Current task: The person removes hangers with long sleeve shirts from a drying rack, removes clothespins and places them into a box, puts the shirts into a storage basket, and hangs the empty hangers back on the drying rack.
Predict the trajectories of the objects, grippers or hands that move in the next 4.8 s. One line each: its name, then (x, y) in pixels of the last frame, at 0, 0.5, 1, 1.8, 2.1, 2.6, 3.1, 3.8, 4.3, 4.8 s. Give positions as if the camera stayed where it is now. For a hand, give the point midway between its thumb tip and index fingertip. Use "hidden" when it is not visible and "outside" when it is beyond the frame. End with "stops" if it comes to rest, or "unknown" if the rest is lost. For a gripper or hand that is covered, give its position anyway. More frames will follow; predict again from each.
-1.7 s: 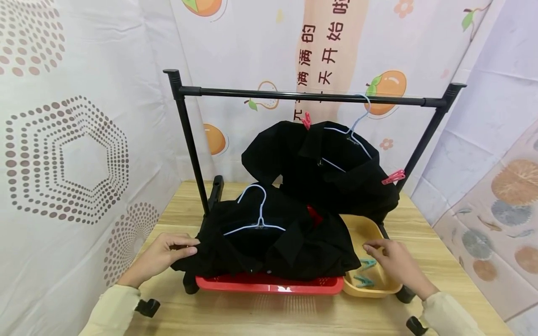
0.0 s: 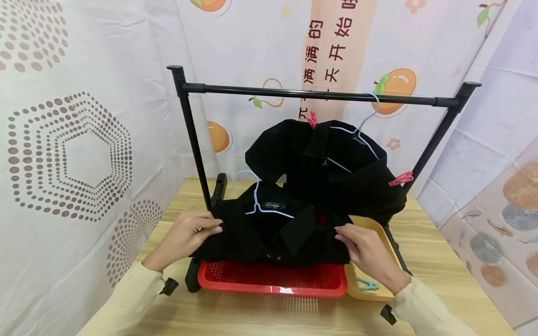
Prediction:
black shirt: (273, 231) (275, 228) (271, 228) (269, 227) (269, 227) (265, 226) (264, 225) (261, 230) stops
light blue wire hanger: (257, 209) (255, 209) (261, 213) (248, 206) (249, 206) (248, 204) (254, 204) (266, 209) (265, 213) (268, 213)
left hand: (218, 230) (232, 219) (228, 220) (209, 216) (210, 217) (209, 214) (213, 214) (219, 216) (218, 218) (223, 217)
right hand: (336, 238) (331, 236) (325, 235) (333, 230) (324, 225) (319, 228) (319, 241) (293, 253) (309, 230) (316, 228)

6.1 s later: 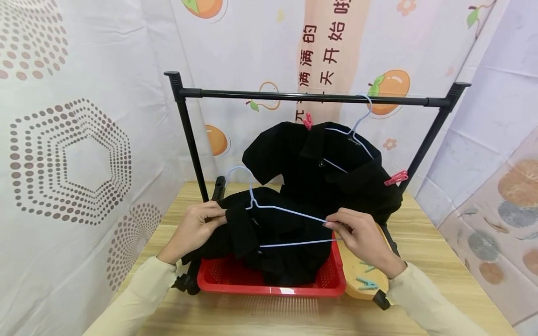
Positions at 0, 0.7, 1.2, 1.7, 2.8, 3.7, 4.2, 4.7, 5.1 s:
light blue wire hanger: (267, 216) (285, 208) (296, 207) (302, 206) (318, 196) (330, 186) (349, 179) (385, 170) (429, 166)
left hand: (226, 220) (222, 223) (220, 225) (222, 224) (218, 245) (206, 242) (203, 251) stops
right hand: (327, 229) (358, 224) (367, 224) (373, 222) (389, 221) (399, 216) (419, 213) (465, 214) (511, 214)

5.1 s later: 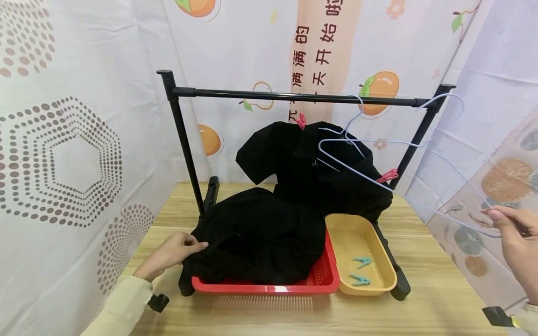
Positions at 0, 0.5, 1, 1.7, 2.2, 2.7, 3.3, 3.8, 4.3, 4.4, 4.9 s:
light blue wire hanger: (418, 164) (435, 159) (452, 154) (404, 148) (409, 141) (398, 150) stops
left hand: (199, 252) (198, 252) (199, 251) (199, 251) (199, 251) (199, 251) (198, 251) (197, 251) (196, 251) (195, 250) (200, 231)

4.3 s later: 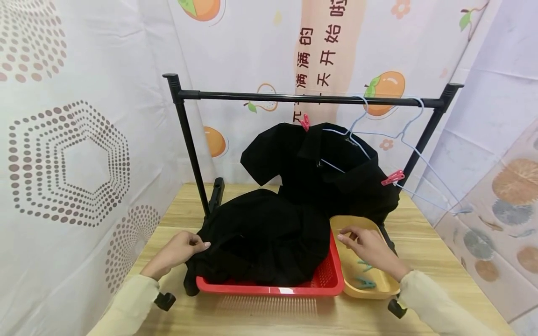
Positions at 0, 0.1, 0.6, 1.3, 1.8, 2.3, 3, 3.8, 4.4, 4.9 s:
left hand: (201, 251) (200, 251) (205, 231) (248, 229) (219, 215) (218, 210) (222, 193) (235, 234) (220, 218) (230, 210)
right hand: (339, 237) (335, 238) (329, 233) (305, 238) (310, 230) (299, 209) (295, 198) (301, 246) (307, 222) (302, 208)

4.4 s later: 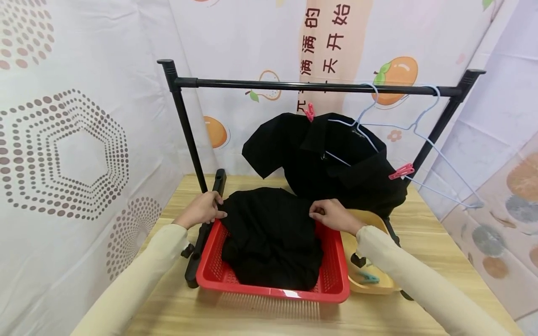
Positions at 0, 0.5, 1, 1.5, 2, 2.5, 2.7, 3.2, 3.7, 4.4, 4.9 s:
black shirt: (271, 238) (270, 236) (270, 236) (272, 237) (272, 239) (273, 239) (272, 238) (273, 241) (272, 250) stops
left hand: (221, 211) (232, 203) (228, 196) (245, 210) (246, 214) (252, 204) (251, 203) (238, 209) (233, 266) (236, 263) (219, 240)
right hand: (310, 216) (305, 202) (305, 198) (301, 211) (299, 214) (293, 205) (295, 204) (307, 211) (309, 275) (308, 275) (312, 259)

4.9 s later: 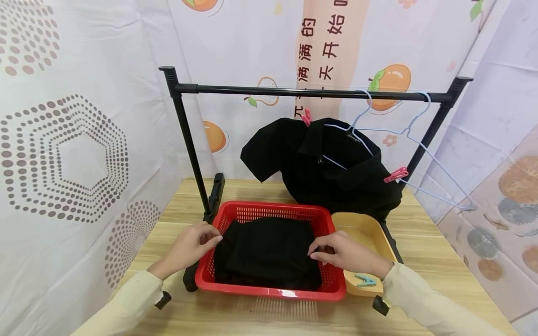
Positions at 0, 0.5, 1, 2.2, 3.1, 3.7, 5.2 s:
light blue wire hanger: (351, 130) (351, 130) (351, 130) (351, 130) (352, 130) (349, 130) (333, 122)
pink clothespin: (307, 118) (307, 118) (307, 118) (307, 118) (307, 118) (306, 116) (281, 116)
left hand: (217, 242) (204, 243) (206, 248) stops
right hand: (310, 261) (317, 255) (318, 253) (363, 198) (399, 189) (392, 194) (397, 181)

